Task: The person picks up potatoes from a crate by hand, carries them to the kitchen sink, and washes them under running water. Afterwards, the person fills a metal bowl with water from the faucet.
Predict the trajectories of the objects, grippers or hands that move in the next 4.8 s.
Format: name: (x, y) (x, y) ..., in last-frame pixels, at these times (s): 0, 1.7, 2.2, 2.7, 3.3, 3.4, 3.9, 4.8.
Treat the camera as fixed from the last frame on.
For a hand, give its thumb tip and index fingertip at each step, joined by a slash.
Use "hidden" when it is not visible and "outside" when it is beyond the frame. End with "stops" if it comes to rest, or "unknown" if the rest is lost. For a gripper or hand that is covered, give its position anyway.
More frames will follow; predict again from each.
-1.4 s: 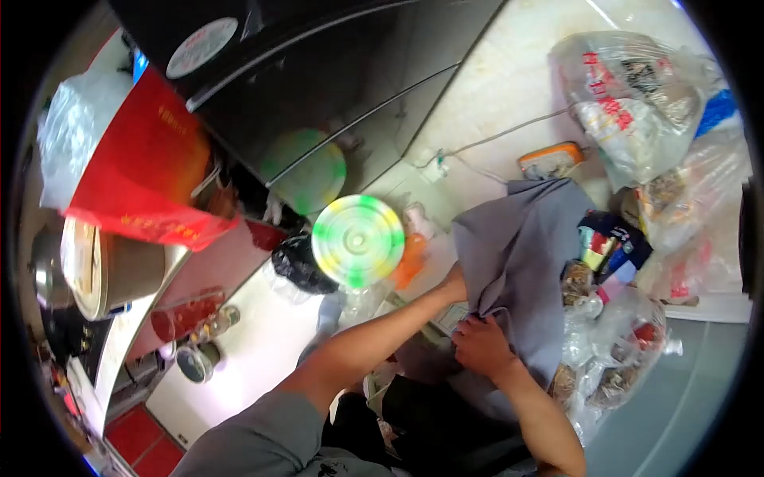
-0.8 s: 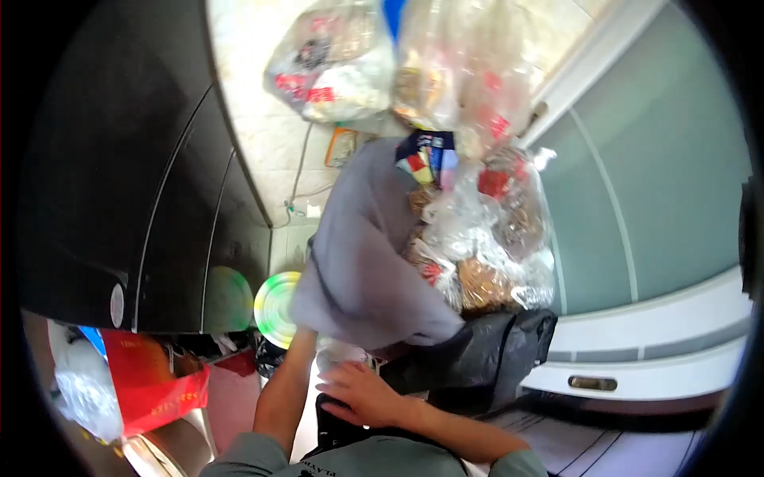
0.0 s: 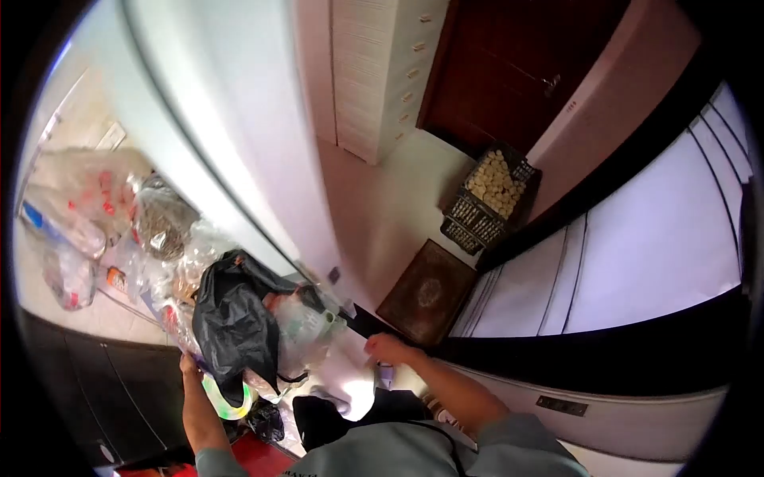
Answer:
left hand: (184, 345)/(191, 347) (355, 208)/(355, 211) (457, 119)/(454, 121) (463, 128)/(462, 129) (476, 187)/(484, 187) (473, 185)/(478, 187) (485, 178)/(483, 186) (497, 179)/(495, 180)
right hand: (366, 351)/(367, 350) (501, 218)/(500, 220) (473, 241)/(468, 247) (471, 196)/(465, 201) (454, 186)/(450, 196) (462, 186)/(454, 192) (464, 183)/(462, 192) (476, 171)/(480, 175)

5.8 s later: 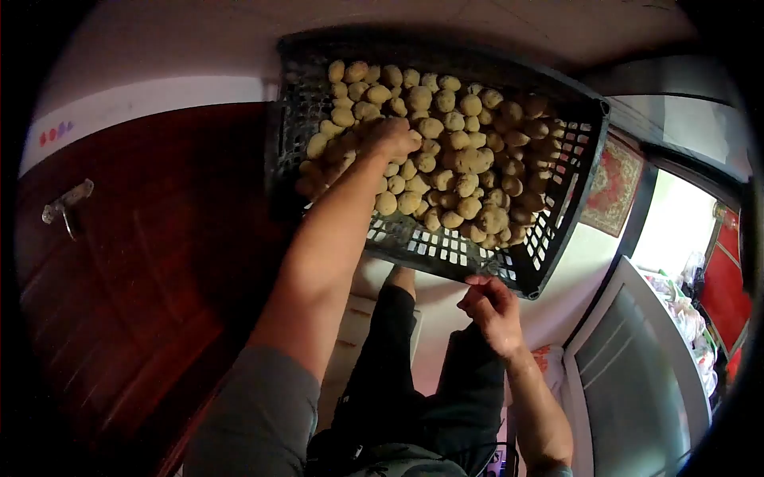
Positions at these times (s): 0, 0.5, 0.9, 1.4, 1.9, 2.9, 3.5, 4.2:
handful of potatoes: hidden hidden hidden (487, 306) (490, 306) (513, 280) (520, 280) (524, 272)
left hand: (422, 147)/(403, 126) (481, 171)/(486, 145) (480, 155)/(485, 131) (432, 196)/(427, 181) (420, 202)/(431, 178) (490, 219)/(492, 186) (435, 189)/(419, 177) (448, 210)/(439, 192)
right hand: (476, 298)/(470, 285) (477, 293)/(472, 281) (486, 288)/(477, 280) (493, 280)/(481, 275) (499, 274)/(479, 267) (529, 266)/(510, 258) (539, 261)/(512, 254) (550, 252)/(517, 235)

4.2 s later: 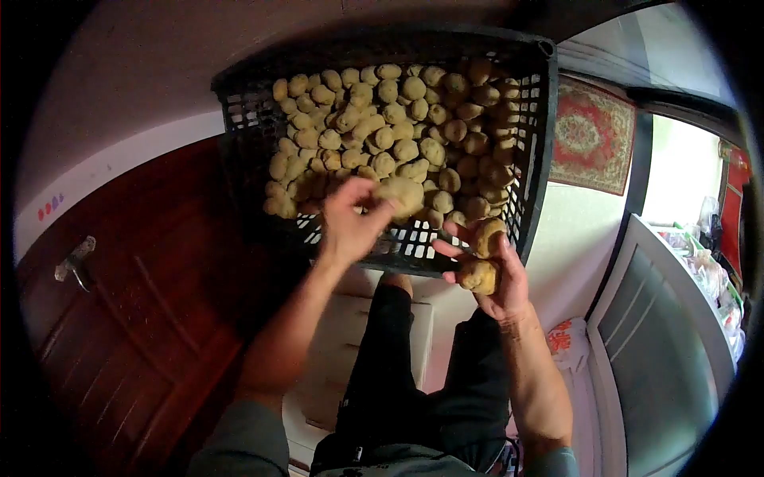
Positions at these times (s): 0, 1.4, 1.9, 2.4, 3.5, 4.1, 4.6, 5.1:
handful of potatoes: (482, 258) (485, 252) (444, 267) (444, 278) (460, 261) stops
left hand: (391, 204)/(379, 188) (395, 182)/(385, 150) (395, 191)/(403, 166) (399, 168)/(408, 150) (421, 150)/(416, 129) (367, 182)/(369, 163) (444, 150)/(428, 133) (457, 160)/(432, 152)
right hand: (508, 230)/(471, 217) (519, 221)/(478, 214) (501, 234)/(432, 227) (502, 245)/(423, 241) (510, 235)/(455, 224) (509, 233)/(460, 223) (509, 233)/(451, 224) (513, 236)/(450, 225)

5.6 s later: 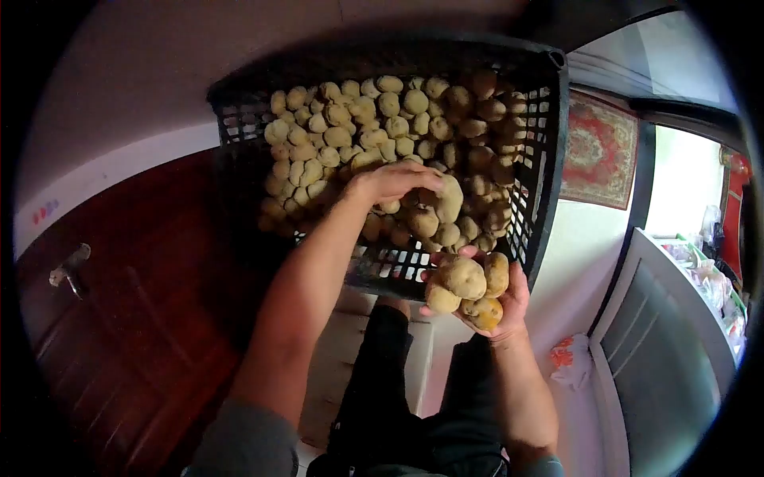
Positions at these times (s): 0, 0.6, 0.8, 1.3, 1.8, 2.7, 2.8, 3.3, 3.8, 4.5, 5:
left hand: (438, 189)/(445, 192) (382, 170)/(411, 182) (377, 174)/(399, 192) (396, 160)/(395, 157) (402, 197)/(412, 180) (401, 187)/(403, 178) (395, 191)/(397, 181) (320, 157)/(320, 149) (394, 183)/(395, 177) (412, 180)/(407, 167) (410, 194)/(400, 190)
right hand: (522, 259)/(465, 246) (523, 261)/(463, 247) (522, 262)/(463, 248) (526, 250)/(475, 232) unknown

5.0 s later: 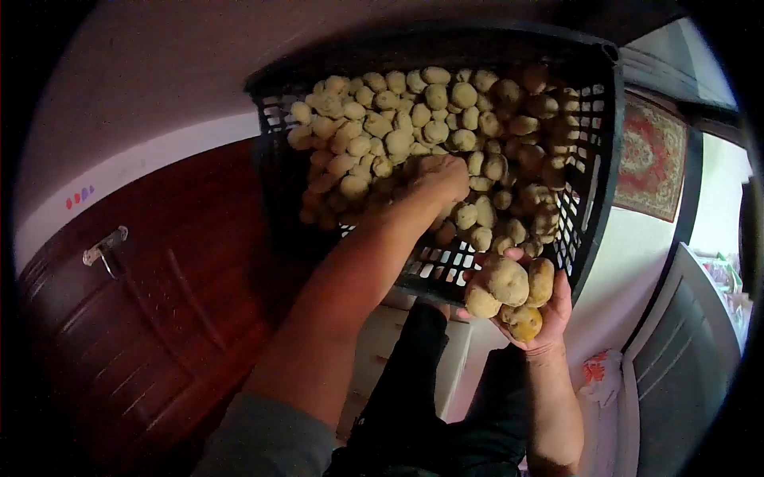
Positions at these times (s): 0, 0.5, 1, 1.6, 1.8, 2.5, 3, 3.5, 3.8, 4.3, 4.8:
left hand: (456, 191)/(447, 186) (463, 200)/(450, 197) (408, 183)/(438, 200) (401, 167)/(410, 169) (392, 146)/(408, 149) (448, 191)/(444, 182) (386, 215)/(406, 193) (455, 171)/(450, 153) (467, 185)/(453, 176) (453, 128)/(467, 155) (451, 202)/(448, 192)

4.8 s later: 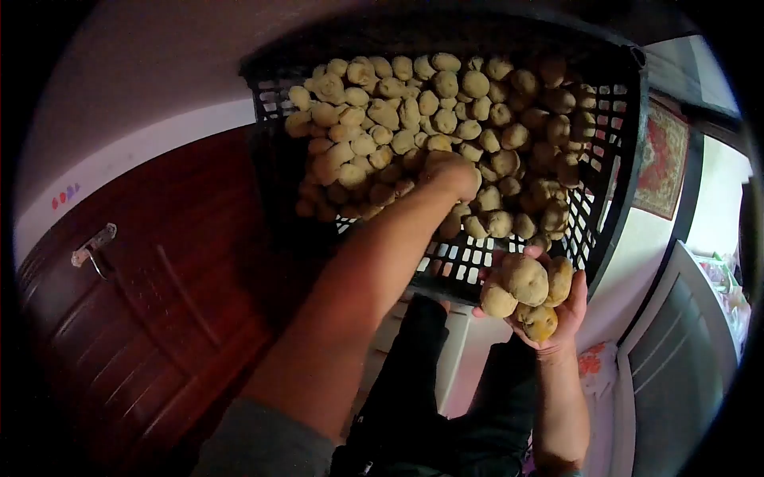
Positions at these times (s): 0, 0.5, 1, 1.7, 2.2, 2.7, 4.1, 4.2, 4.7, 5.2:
handful of potatoes: (528, 293) (530, 298) (534, 295) (534, 293) (535, 292) (534, 291) (531, 288) (538, 286) (550, 419) hidden
handful of potatoes: hidden hidden hidden hidden hidden hidden (461, 203) (452, 209) (377, 359) (384, 449)
left hand: (458, 195)/(454, 184) (465, 192)/(460, 183) (405, 201)/(408, 190) (450, 204)/(445, 195) (477, 200)/(475, 192) (491, 217)/(465, 183) (469, 195)/(456, 186) (466, 193)/(466, 188) (378, 367)/(405, 312) (363, 458)/(422, 417)
right hand: (588, 270)/(529, 247) (590, 276)/(531, 251) (590, 273)/(537, 247) (592, 272)/(537, 243) (595, 272)/(539, 243) (589, 271)/(540, 241) (585, 257)/(533, 235) (591, 258)/(539, 236) (645, 376)/(575, 351) unknown

